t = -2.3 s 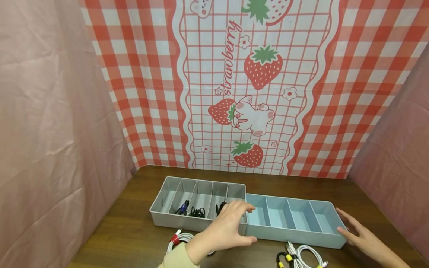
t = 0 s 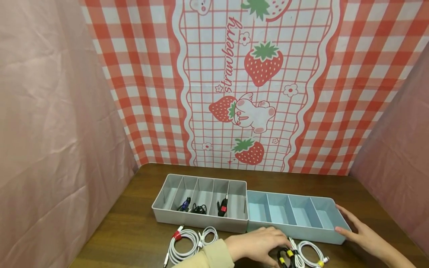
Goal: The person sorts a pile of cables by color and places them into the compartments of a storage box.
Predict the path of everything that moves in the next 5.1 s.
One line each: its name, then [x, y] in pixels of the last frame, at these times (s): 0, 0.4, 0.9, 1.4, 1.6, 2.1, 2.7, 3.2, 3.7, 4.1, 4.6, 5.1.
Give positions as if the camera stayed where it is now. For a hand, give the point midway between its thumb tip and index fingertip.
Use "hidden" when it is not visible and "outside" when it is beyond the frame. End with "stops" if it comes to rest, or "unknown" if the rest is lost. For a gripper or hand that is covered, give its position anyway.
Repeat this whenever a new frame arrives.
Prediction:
black cable with yellow ties: [286, 257] [284, 259] [278, 260] [276, 261] [275, 259] [271, 259] [269, 259] [267, 253] [263, 247] [262, 239] [259, 225] [251, 211]
left hand: [289, 256] [286, 261] [279, 263] [279, 265] [278, 265] [274, 262] [270, 257] [266, 250] [263, 244] [262, 236] [258, 222] [251, 209]

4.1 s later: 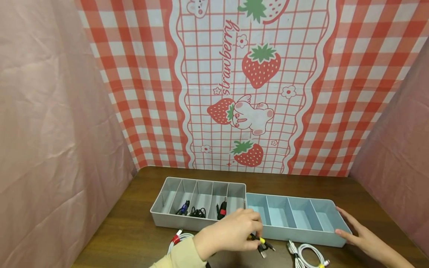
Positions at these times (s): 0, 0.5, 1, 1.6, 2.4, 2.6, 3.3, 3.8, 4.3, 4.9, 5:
black cable with yellow ties: [261, 243] [258, 228] [250, 214] [241, 205] [236, 204] [236, 204] [239, 218] stops
left hand: [262, 239] [257, 225] [250, 211] [243, 204] [238, 204] [239, 204] [238, 207] [239, 205] [237, 203] [231, 196] [229, 195]

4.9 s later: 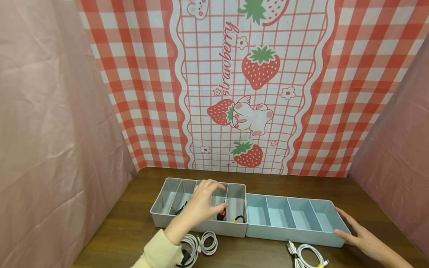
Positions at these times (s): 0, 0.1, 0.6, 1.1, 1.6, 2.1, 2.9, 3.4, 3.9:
left hand: [231, 197] [229, 195] [217, 191] [201, 188] [184, 189] [174, 194] [168, 201] stops

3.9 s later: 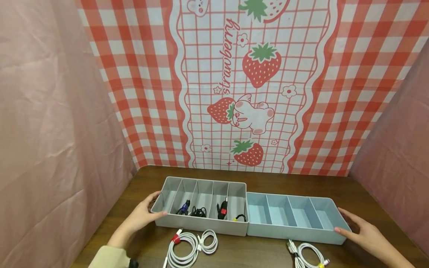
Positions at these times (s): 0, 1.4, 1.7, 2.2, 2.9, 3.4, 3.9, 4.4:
right hand: [340, 217] [329, 219] [324, 227] [317, 246] [315, 262] [314, 267] [315, 267] outside

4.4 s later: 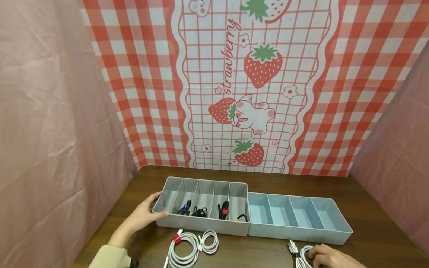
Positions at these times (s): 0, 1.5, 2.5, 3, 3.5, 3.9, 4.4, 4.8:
coiled white cable with yellow tie: [309, 257] [311, 243] [300, 218] [289, 206] [279, 200] [272, 202] [265, 207] [263, 209]
right hand: outside [317, 256] [305, 230] [295, 218] [286, 211] [278, 214] [271, 216] [269, 217]

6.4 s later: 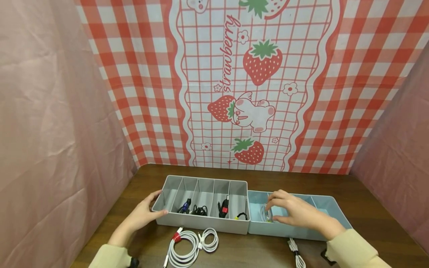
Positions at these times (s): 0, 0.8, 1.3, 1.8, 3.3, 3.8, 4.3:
right hand: [273, 214] [281, 216] [286, 218] [290, 231] [301, 252] unknown

